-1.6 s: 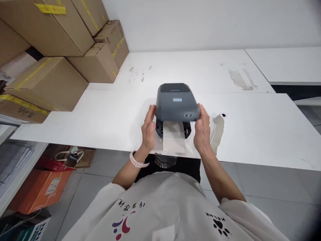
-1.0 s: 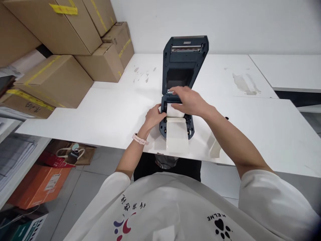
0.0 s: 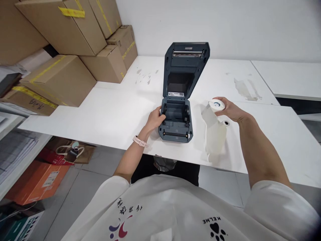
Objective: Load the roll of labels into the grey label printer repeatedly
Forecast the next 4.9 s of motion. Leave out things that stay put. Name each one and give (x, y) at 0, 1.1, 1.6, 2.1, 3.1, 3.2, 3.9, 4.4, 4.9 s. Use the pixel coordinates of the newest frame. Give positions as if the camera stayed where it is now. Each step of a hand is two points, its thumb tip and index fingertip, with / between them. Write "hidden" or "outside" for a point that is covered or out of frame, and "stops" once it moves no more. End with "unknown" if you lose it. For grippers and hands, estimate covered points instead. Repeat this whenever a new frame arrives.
grey label printer: (178, 102) (177, 101) (177, 100) (177, 101) (176, 117) stops
small white label roll: (225, 123) (173, 117) (173, 116) (173, 116) hidden hidden hidden hidden hidden
left hand: (163, 117)/(165, 107) (163, 117)/(164, 107) (168, 115)/(163, 106) (168, 114)/(163, 107) (158, 121)/(157, 114) (164, 122)/(158, 114) (163, 138)/(161, 142) (170, 143)/(171, 154) (160, 128)/(159, 117)
right hand: (213, 113)/(213, 100) (171, 117)/(168, 113) (172, 134)/(166, 128) (173, 134)/(166, 130) (187, 119)/(191, 107) (185, 123)/(195, 110) (187, 125)/(190, 114) (183, 129)/(186, 117) (186, 132)/(191, 118)

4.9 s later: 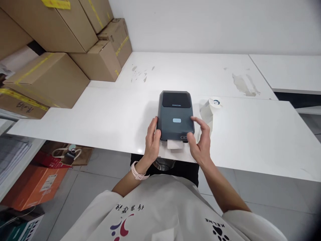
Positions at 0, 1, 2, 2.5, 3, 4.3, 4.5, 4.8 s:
grey label printer: (176, 115) (175, 98) stops
large white label roll: (215, 106) (215, 106) (215, 106) (215, 106) hidden (173, 110) stops
small white label roll: hidden (172, 114) (201, 103) (199, 105) stops
left hand: (158, 128)/(157, 116) (166, 114)/(158, 98) (162, 116)/(159, 98) (162, 116)/(160, 98) (162, 116)/(159, 99) (163, 115)/(161, 99) stops
right hand: (185, 132)/(190, 117) (175, 111)/(169, 110) (200, 108)/(195, 106) (225, 106)/(218, 91) unknown

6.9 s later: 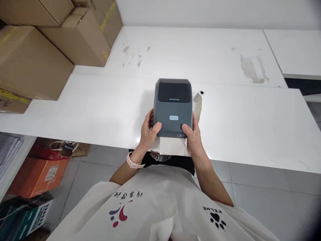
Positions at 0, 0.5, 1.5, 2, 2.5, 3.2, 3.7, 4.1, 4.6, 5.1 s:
grey label printer: (173, 108) (173, 109) (173, 110) (173, 110) (173, 93) (173, 87) stops
large white label roll: (171, 105) (171, 105) (171, 105) (171, 105) (171, 105) (170, 104) (187, 90) (199, 81) (194, 83) (194, 83)
small white label roll: (200, 96) (200, 96) (200, 96) (200, 96) (200, 96) (200, 96) (200, 96) (200, 96) (200, 94) (210, 94)
left hand: (162, 121)/(157, 109) (172, 143)/(162, 153) (152, 123)/(151, 110) (150, 126)/(151, 111) (151, 89)/(152, 77) (157, 109)/(159, 100) stops
right hand: (183, 124)/(189, 108) (183, 123)/(190, 110) (193, 128)/(198, 111) (192, 130)/(194, 114) (205, 85)/(214, 53) (170, 112)/(156, 87) unknown

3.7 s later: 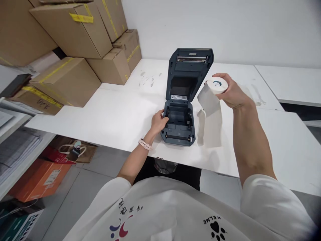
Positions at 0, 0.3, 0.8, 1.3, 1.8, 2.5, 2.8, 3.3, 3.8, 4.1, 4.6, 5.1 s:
grey label printer: (180, 104) (180, 104) (180, 104) (180, 104) (180, 104) (180, 104) (180, 104) (180, 104) (179, 105) (180, 118) stops
large white label roll: (192, 106) (201, 99) (197, 101) stops
small white label roll: (202, 114) (202, 114) (203, 110) (211, 110) (175, 118) stops
left hand: (166, 119)/(167, 111) (166, 119)/(167, 111) (166, 119)/(167, 111) (166, 119)/(167, 111) (166, 119)/(167, 111) (170, 118)/(167, 109) (170, 118)/(167, 109) (172, 117)/(167, 110) (175, 140)/(161, 123) (160, 129)/(157, 120) (172, 128)/(166, 119) (173, 129)/(166, 120)

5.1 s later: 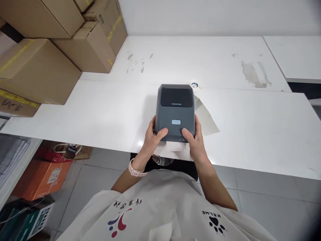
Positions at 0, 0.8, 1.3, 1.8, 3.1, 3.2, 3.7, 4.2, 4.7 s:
grey label printer: (175, 112) (175, 115) (174, 115) (177, 103) (175, 94) stops
large white label roll: (195, 87) (195, 87) (195, 87) (195, 87) (195, 87) (195, 87) (196, 90) (196, 90) (172, 107)
small white label roll: (171, 115) (171, 115) (171, 115) (171, 115) (230, 120) (217, 114) (209, 116) stops
left hand: (167, 127)/(160, 115) (176, 145)/(172, 155) (154, 130)/(154, 118) (157, 99)/(150, 80) (161, 114)/(157, 94) stops
right hand: (182, 129)/(193, 114) (182, 129)/(194, 114) (173, 134)/(174, 125) (210, 97)/(214, 73) (223, 123)/(221, 116) (209, 115)/(210, 110) (196, 99)/(194, 83) (189, 103)/(185, 88) (169, 116)/(168, 104)

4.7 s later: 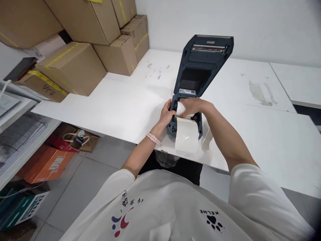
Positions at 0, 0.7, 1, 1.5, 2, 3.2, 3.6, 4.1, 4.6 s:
grey label printer: (188, 98) (188, 99) (189, 99) (190, 103) (187, 114) (188, 114) (188, 112) (188, 114) (191, 113)
left hand: (174, 114)/(172, 98) (175, 113)/(174, 97) (181, 129)/(169, 114) (176, 133)/(166, 118) unknown
right hand: (181, 116)/(180, 107) (178, 136)/(175, 124) (199, 117)/(194, 113) (250, 67)/(206, 70) (198, 121)/(205, 109) (195, 126)/(207, 113) (179, 130)/(177, 122) (209, 130)/(204, 120) (218, 128)/(210, 115)

